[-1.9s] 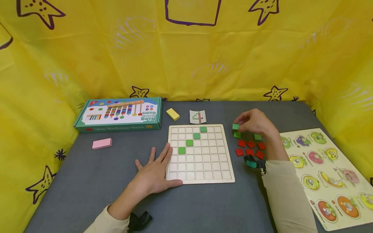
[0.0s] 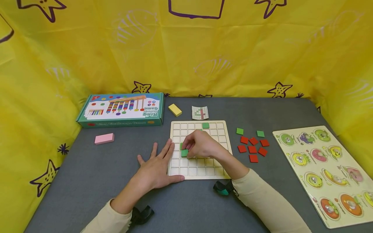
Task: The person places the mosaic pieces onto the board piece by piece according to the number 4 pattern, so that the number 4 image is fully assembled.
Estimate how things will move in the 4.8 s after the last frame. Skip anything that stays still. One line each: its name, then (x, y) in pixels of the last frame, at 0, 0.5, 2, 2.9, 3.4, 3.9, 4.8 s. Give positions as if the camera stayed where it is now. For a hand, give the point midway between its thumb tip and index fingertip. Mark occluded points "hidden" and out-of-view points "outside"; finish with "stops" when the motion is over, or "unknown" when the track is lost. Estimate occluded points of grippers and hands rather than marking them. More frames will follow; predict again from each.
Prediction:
right hand: (184, 156) (183, 156) (223, 127) (238, 128) (240, 131) stops

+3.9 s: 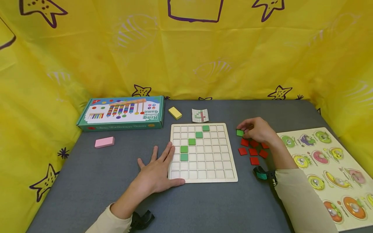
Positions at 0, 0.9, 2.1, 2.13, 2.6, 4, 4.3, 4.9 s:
bright green square mosaic tile: (240, 133) (240, 131) (232, 132) (231, 132) (224, 136) (197, 154) (194, 156) (192, 157)
right hand: (240, 134) (239, 133) (231, 133) (231, 133) (223, 137) (196, 157) (194, 158) (193, 160)

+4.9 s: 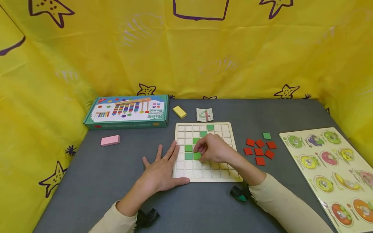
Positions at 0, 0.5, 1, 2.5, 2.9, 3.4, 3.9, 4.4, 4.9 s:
right hand: (197, 159) (197, 159) (197, 157) (243, 130) (252, 128) (262, 131) (265, 135) stops

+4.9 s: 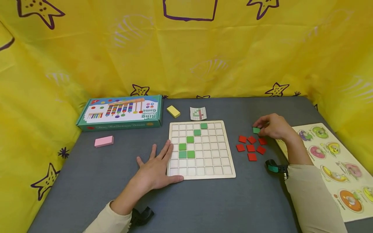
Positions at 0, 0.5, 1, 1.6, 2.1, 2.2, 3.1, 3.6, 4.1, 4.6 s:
green square mosaic tile: (256, 130) (241, 130) (221, 137) (204, 150) (200, 153) stops
right hand: (256, 131) (240, 131) (220, 138) (203, 152) (200, 156) (200, 155) (200, 155) (216, 141) (231, 135) (240, 137)

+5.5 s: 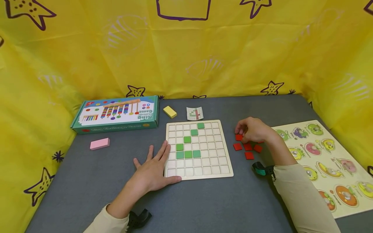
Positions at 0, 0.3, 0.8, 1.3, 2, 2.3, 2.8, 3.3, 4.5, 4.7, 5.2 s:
red square mosaic tile: (239, 137) (238, 136) (235, 134) (231, 132) (216, 131) (210, 132) (203, 131) stops
right hand: (238, 139) (238, 137) (236, 135) (231, 133) (215, 134) (208, 134) (203, 133) (202, 134) (204, 131) (210, 134) (229, 143)

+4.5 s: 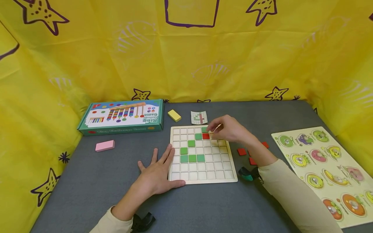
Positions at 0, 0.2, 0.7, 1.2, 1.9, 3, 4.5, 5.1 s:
red square mosaic tile: (242, 152) (242, 152) (242, 152) (242, 152) (242, 152) (239, 145) (210, 142) (208, 142)
right hand: (209, 135) (214, 137) (233, 147) (242, 152) (243, 153) (239, 147) (210, 144) (207, 144)

